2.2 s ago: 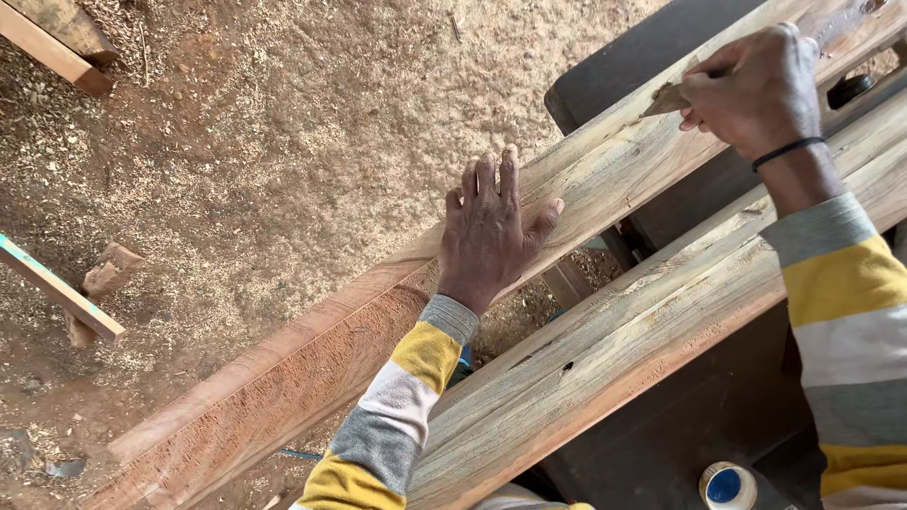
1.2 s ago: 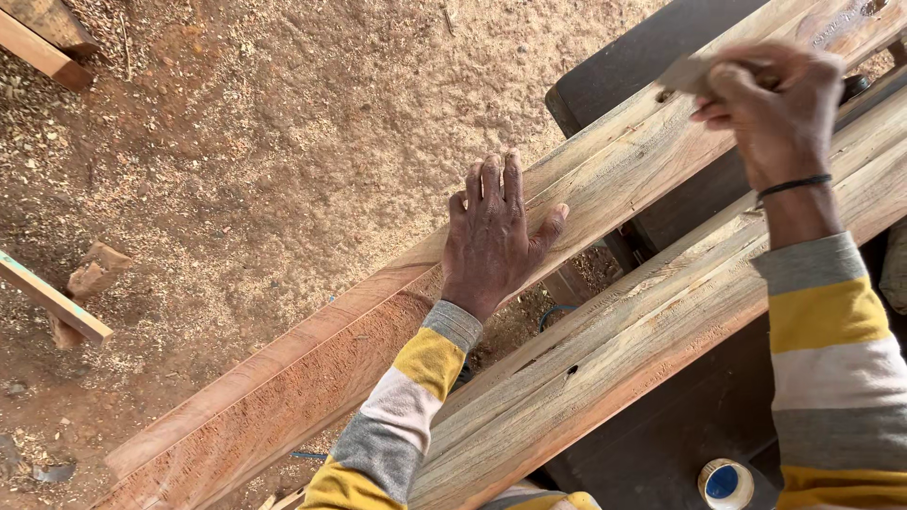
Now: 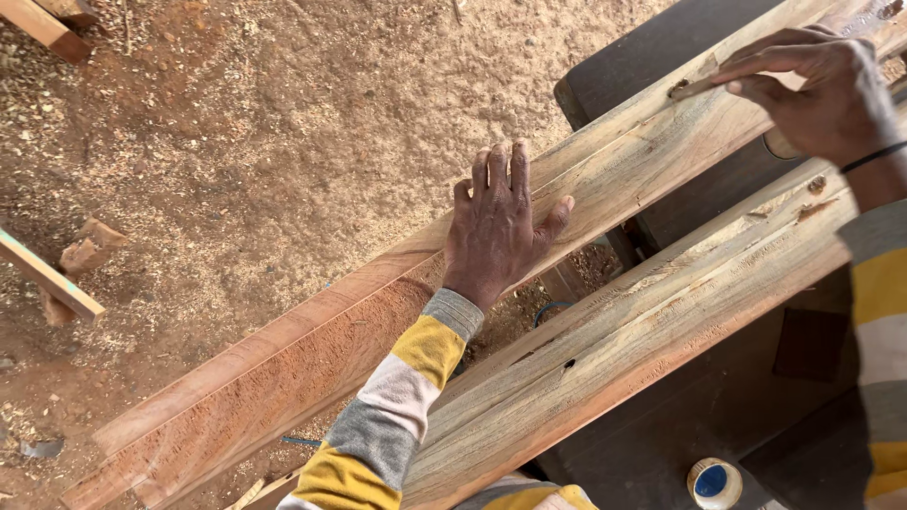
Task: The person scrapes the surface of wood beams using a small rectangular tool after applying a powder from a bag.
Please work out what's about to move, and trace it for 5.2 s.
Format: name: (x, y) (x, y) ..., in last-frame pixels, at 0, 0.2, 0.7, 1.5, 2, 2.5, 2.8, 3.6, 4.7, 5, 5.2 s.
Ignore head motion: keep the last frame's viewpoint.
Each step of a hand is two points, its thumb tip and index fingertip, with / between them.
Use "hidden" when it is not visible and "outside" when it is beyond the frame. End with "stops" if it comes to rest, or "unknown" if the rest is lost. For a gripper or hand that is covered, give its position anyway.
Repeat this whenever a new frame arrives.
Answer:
small rusty rectangular scraper: (704, 85) (706, 91) (717, 93) (695, 104) (716, 98) (697, 104) (686, 101) (716, 78) (700, 72) (697, 78) (704, 86)
right hand: (732, 80)/(729, 83) (739, 87)/(737, 88) (755, 79)/(744, 87) (732, 94)/(724, 100) (730, 89)/(730, 78) (710, 95)/(708, 86) (711, 90)/(707, 80) (752, 66)/(739, 66) (729, 60)/(722, 60) (728, 65)/(722, 67) (727, 77)/(724, 84)

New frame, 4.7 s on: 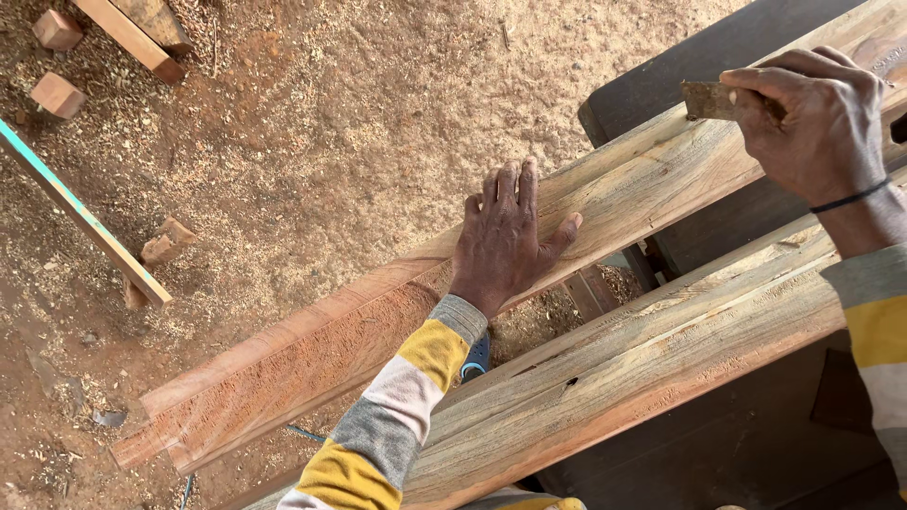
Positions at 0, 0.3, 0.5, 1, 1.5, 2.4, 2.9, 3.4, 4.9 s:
small rusty rectangular scraper: (717, 101) (713, 106) (722, 114) (729, 104) (807, 50) outside outside outside hidden
left hand: (576, 222)/(523, 166) (576, 222)/(523, 166) (576, 223)/(524, 165) (577, 225)/(525, 166) (575, 221)/(524, 164) (589, 396)/(574, 320) (596, 458)/(574, 374) (570, 421)/(534, 371) (582, 439)/(539, 383)
right hand: (746, 90)/(739, 89) (745, 94)/(740, 96) (746, 106)/(743, 113) (750, 102)/(739, 98) (852, 45)/(852, 33) outside outside outside outside

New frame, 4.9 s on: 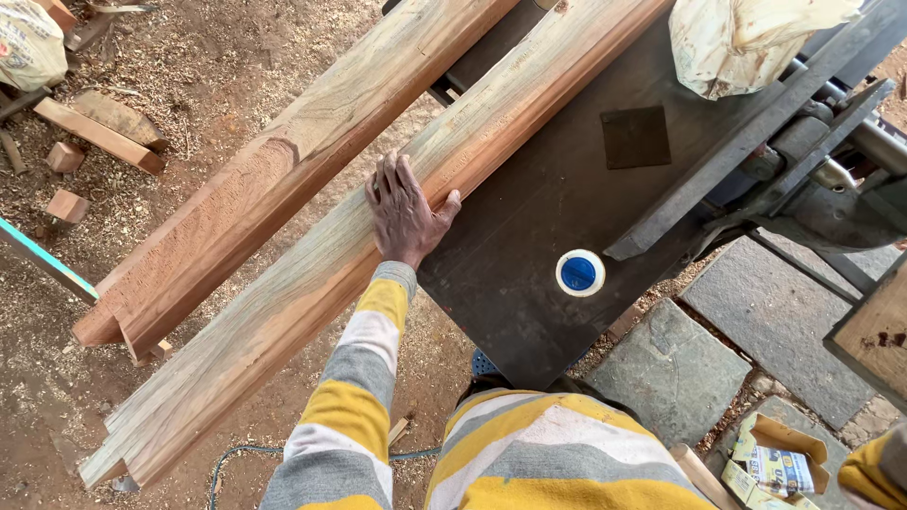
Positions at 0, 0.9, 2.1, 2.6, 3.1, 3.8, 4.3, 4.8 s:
small rusty rectangular scraper: hidden (709, 31) outside outside (818, 49) (769, 69) outside outside
left hand: (455, 190)/(399, 153) (461, 179)/(425, 148) (638, 64)/(602, 9) (727, 55)/(695, 3) (795, 139)/(750, 89) (584, 82)/(548, 53) outside outside
right hand: (813, 132)/(808, 124) (711, 36)/(705, 22) outside outside (822, 51)/(824, 43) (771, 70)/(780, 56) outside outside

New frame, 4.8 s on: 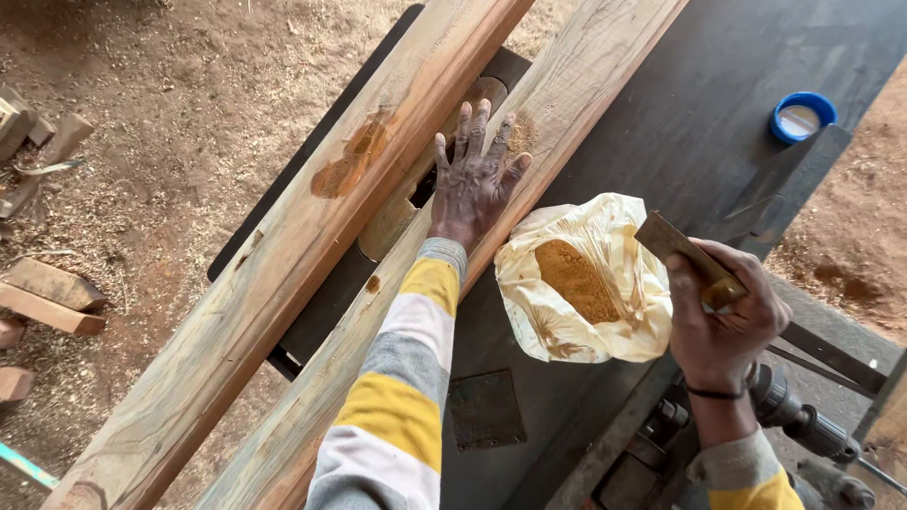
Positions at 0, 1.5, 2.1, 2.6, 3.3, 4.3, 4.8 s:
small rusty rectangular scraper: (683, 255) (771, 134) (722, 134) (720, 135) (722, 133) (741, 79) (562, 219)
left hand: (527, 161)/(509, 116) (538, 155)/(514, 104) (655, 9)/outside outside outside (405, 118)/(429, 100) (297, 393)/(286, 348)
right hand: (678, 254)/(693, 248) (767, 146)/(777, 132) (716, 136)/(728, 120) (712, 142)/(727, 123) (713, 141)/(728, 122) (741, 85)/(737, 72) unknown

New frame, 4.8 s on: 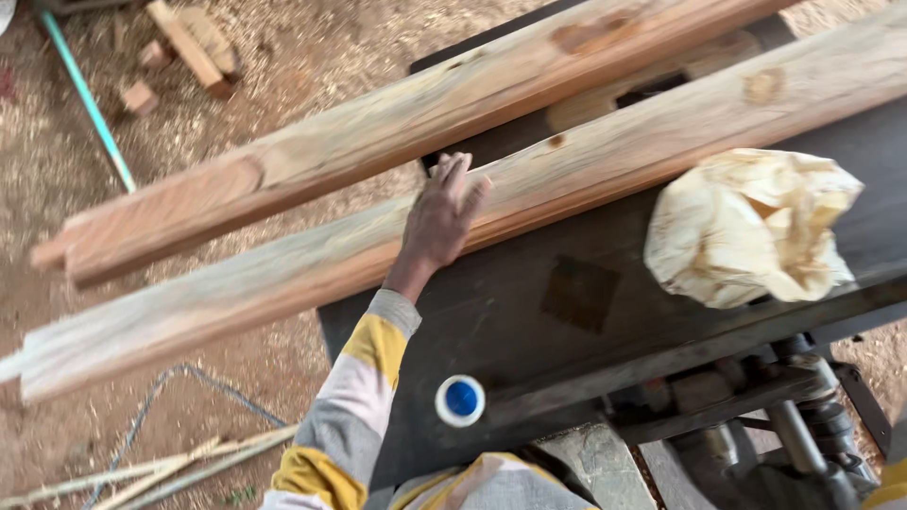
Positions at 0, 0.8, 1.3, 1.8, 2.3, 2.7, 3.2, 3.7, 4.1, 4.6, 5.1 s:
small rusty rectangular scraper: (780, 182) (446, 212) (405, 202) (423, 203) (425, 211) (549, 233) (683, 258) (638, 266) (640, 250) (624, 239) (615, 233)
left hand: (482, 188)/(470, 160) (381, 241)/(361, 202) (349, 230)/(329, 195) (346, 229)/(326, 194) (363, 243)/(344, 192) (409, 252)/(387, 178) (421, 234)/(400, 175) (506, 258)/(503, 192) (564, 284)/(533, 199) (600, 289)/(563, 202) (603, 287)/(564, 198)

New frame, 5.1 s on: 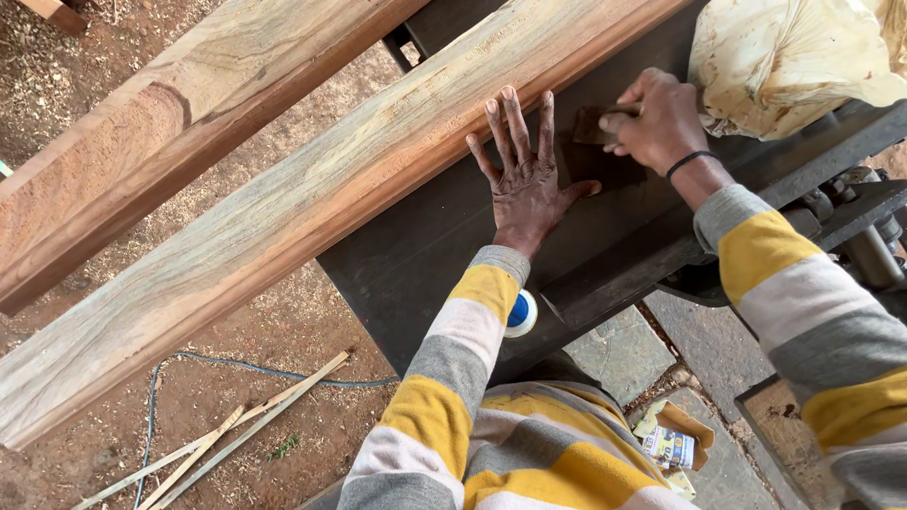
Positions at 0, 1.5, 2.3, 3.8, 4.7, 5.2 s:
small rusty rectangular scraper: (601, 125) (690, 117) (661, 140) (412, 226) (412, 221) hidden
dark square metal plate: (604, 162) (587, 180) (418, 218) (418, 245) (408, 230) (397, 224)
left hand: (602, 190)/(543, 95) (577, 200)/(604, 139) (421, 237)/(418, 235) (396, 240)/(391, 266) (409, 280)/(399, 244) (406, 272)/(394, 237)
right hand: (601, 125)/(618, 110) (690, 110)/(707, 89) (650, 151)/(644, 134) (441, 287)/(414, 250) (434, 279)/(409, 249) (425, 257)/(400, 222)

